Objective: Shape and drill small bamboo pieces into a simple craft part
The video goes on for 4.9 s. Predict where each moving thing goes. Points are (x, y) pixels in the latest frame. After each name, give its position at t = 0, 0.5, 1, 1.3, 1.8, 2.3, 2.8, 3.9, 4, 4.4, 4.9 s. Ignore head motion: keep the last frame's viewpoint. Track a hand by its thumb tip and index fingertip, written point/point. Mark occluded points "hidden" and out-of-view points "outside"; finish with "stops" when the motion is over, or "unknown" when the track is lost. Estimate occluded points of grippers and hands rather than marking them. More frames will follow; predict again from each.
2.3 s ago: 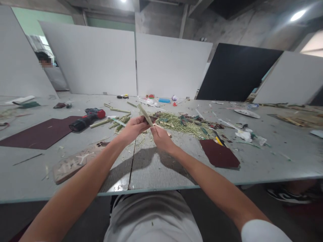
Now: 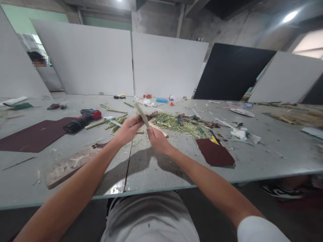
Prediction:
short green bamboo stick: (143, 117) (142, 119) (143, 120) (156, 114) (150, 126) (148, 127) (148, 119) (157, 116) (154, 116) (157, 119) (158, 122)
small folded sandpaper piece: (146, 118) (141, 111) (140, 109) (141, 114) hidden hidden hidden (133, 123) stops
left hand: (148, 122)/(151, 117) (146, 121)/(150, 117) (145, 121)/(150, 117) (143, 120)/(146, 115) (143, 121)/(146, 118) (147, 125)/(151, 123) (140, 117)/(144, 116) (150, 130)/(150, 136) (149, 130)/(149, 135) (149, 131)/(147, 135) (150, 134)/(145, 135)
right hand: (147, 127)/(149, 135) (146, 128)/(149, 137) (146, 128)/(149, 137) (157, 121)/(162, 134) (152, 127)/(154, 137) (152, 129)/(152, 140) (150, 130)/(151, 130) (159, 125)/(160, 118) (160, 126)/(160, 116) (163, 120)/(165, 113) (164, 117)/(161, 116)

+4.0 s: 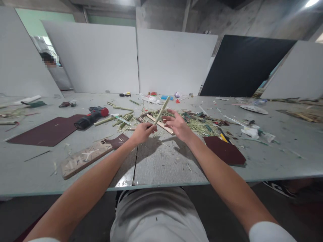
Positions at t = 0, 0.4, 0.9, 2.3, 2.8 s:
short green bamboo stick: (161, 112) (165, 116) (166, 118) (165, 124) (159, 125)
right hand: (167, 122)/(168, 113) (170, 117)/(173, 109) (172, 113)/(169, 113) (178, 110)/(179, 114) (169, 118)/(171, 118)

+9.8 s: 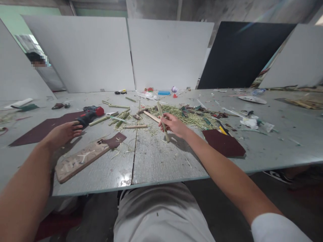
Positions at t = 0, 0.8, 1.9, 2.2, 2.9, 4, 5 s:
short green bamboo stick: (163, 122) (159, 137) (123, 121) (134, 123) (141, 124) (145, 121) (145, 126)
wooden-handled carving knife: (135, 126) (135, 126) (135, 126) (142, 123) (159, 127) (153, 127) (152, 131)
left hand: (76, 125)/(80, 123) (88, 128)/(89, 127) (128, 112)/(126, 116) (140, 118)/(136, 119) (144, 121)/(143, 119) (153, 124)/(147, 129) (153, 124)/(147, 131)
right hand: (161, 118)/(161, 120) (158, 137)/(155, 133) (151, 125)/(150, 120) (143, 125)/(143, 123) (159, 130)/(161, 133) (156, 132)/(158, 137) (153, 137)/(155, 141)

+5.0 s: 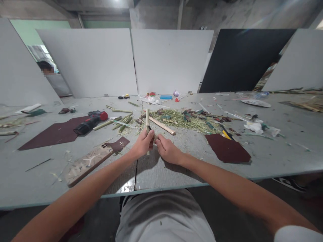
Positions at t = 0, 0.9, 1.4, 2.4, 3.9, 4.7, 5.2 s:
short green bamboo stick: (148, 131) (148, 132) (148, 132) (151, 133) (154, 133) (144, 127) (151, 125)
wooden-handled carving knife: (155, 136) (154, 137) (155, 138) (156, 136) (160, 135) (146, 133) (154, 134)
left hand: (156, 129)/(150, 136) (155, 130)/(151, 136) (156, 130)/(151, 136) (156, 130)/(152, 140) (141, 135)/(146, 128) (142, 135)/(146, 132) (155, 134)/(156, 136)
right hand: (156, 142)/(158, 146) (155, 141)/(156, 146) (155, 142)/(156, 147) (156, 140)/(157, 144) (156, 145)/(160, 143) (151, 141)/(153, 140) (154, 140)/(157, 140)

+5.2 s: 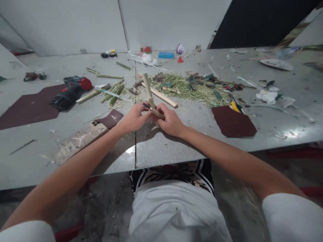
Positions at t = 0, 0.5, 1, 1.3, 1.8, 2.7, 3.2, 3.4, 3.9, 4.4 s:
short green bamboo stick: (150, 98) (154, 91) (151, 95) (152, 96) (150, 96) (155, 101) stops
wooden-handled carving knife: (156, 113) (165, 98) (166, 103) (166, 102) (165, 105) (161, 108) stops
left hand: (156, 111)/(156, 112) (155, 98)/(155, 102) (152, 102)/(154, 105) (150, 102)/(152, 106) (150, 102)/(149, 109) (153, 106)/(150, 112) stops
right hand: (153, 117)/(158, 117) (169, 103)/(169, 108) (167, 106)/(165, 107) (168, 107)/(167, 107) (166, 109)/(165, 109) (162, 111)/(161, 113) stops

